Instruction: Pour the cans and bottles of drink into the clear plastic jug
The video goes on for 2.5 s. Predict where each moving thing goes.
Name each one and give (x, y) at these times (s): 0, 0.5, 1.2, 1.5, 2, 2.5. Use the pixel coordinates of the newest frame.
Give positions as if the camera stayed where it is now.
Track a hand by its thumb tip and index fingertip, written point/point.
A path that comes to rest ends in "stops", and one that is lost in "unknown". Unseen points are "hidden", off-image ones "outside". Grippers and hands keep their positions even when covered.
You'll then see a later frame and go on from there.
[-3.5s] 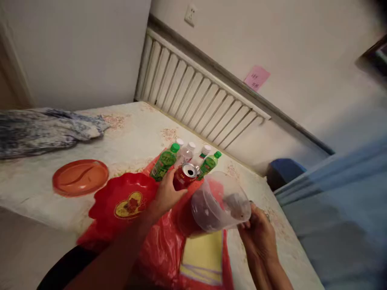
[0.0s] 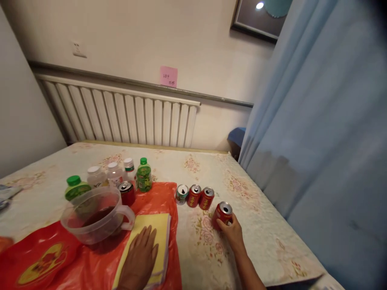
red can with gold lettering: (222, 216) (221, 201) stops
right hand: (219, 218)/(223, 212) (217, 204)/(224, 197) (216, 209)/(221, 201) (215, 209)/(221, 201) (222, 197)/(231, 186) (187, 194)/(182, 181)

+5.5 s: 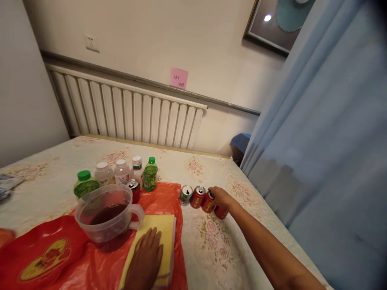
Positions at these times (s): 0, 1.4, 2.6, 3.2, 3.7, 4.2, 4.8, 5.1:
red can with black top band: (133, 190) (133, 190) (133, 190) (133, 190) (133, 190) (151, 188) (157, 248) (151, 255)
left hand: (159, 245)/(160, 233) (159, 245)/(161, 233) (157, 248)/(160, 234) (145, 247)/(154, 241) unknown

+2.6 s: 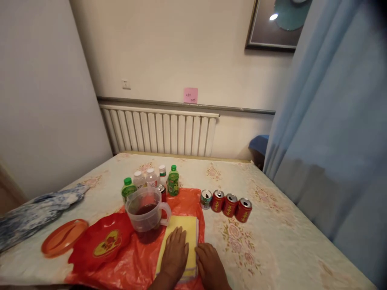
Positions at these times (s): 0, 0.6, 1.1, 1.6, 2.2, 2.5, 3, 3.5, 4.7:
clear plastic jug: (145, 214) (145, 214) (145, 214) (145, 214) (145, 214) (145, 214) (145, 214) (146, 212) (163, 206)
red can with black top band: (161, 193) (161, 193) (161, 193) (176, 191) (185, 241) (180, 247) (179, 254) hidden (170, 233)
left hand: (184, 244)/(185, 232) (174, 240)/(181, 236) unknown
right hand: (200, 262)/(191, 252) (189, 217)/(186, 209) (158, 196)/(154, 187) (166, 195)/(164, 184) (174, 247)/(174, 223) (169, 238)/(168, 232) (171, 219)/(174, 216) (162, 205)/(162, 219) (184, 186)/(191, 197)

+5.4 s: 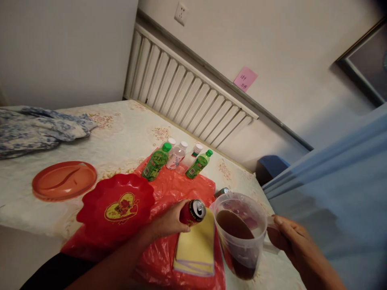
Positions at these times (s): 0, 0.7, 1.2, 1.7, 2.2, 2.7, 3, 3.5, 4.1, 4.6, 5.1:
right hand: (274, 216)/(279, 240) (266, 213)/(274, 236) (262, 211)/(273, 231) (261, 209)/(270, 230) stops

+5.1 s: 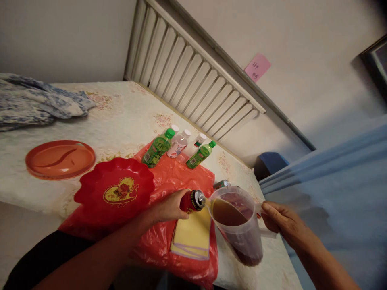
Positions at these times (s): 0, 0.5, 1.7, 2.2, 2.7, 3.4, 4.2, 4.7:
clear plastic jug: (236, 225) (231, 224) (208, 175) (188, 174) stops
red can with black top band: (192, 201) (192, 201) (194, 227) (193, 229) (195, 224) (199, 218) (216, 220) (260, 241)
left hand: (187, 217)/(195, 193) (187, 217)/(195, 193) (182, 252)/(197, 219) (182, 253)/(195, 220) (185, 247)/(198, 216) (190, 239)/(201, 210) (195, 223)/(200, 208) (185, 218)/(187, 212)
right hand: (262, 203)/(270, 223) (259, 207)/(264, 226) (239, 173)/(240, 186) (214, 175)/(215, 183) unknown

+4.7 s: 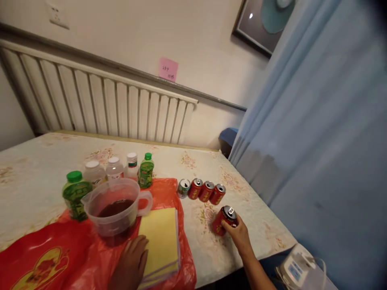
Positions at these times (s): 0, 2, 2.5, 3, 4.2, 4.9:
red can with black top band: (224, 221) (229, 199) stops
green bottle with green cap: (146, 172) (146, 172) (146, 172) (146, 172) (146, 172) (153, 176)
right hand: (223, 220)/(229, 211) (226, 205)/(229, 200) (226, 205)/(229, 200) (226, 205)/(229, 201) (165, 173)/(164, 168) (157, 166)/(154, 163)

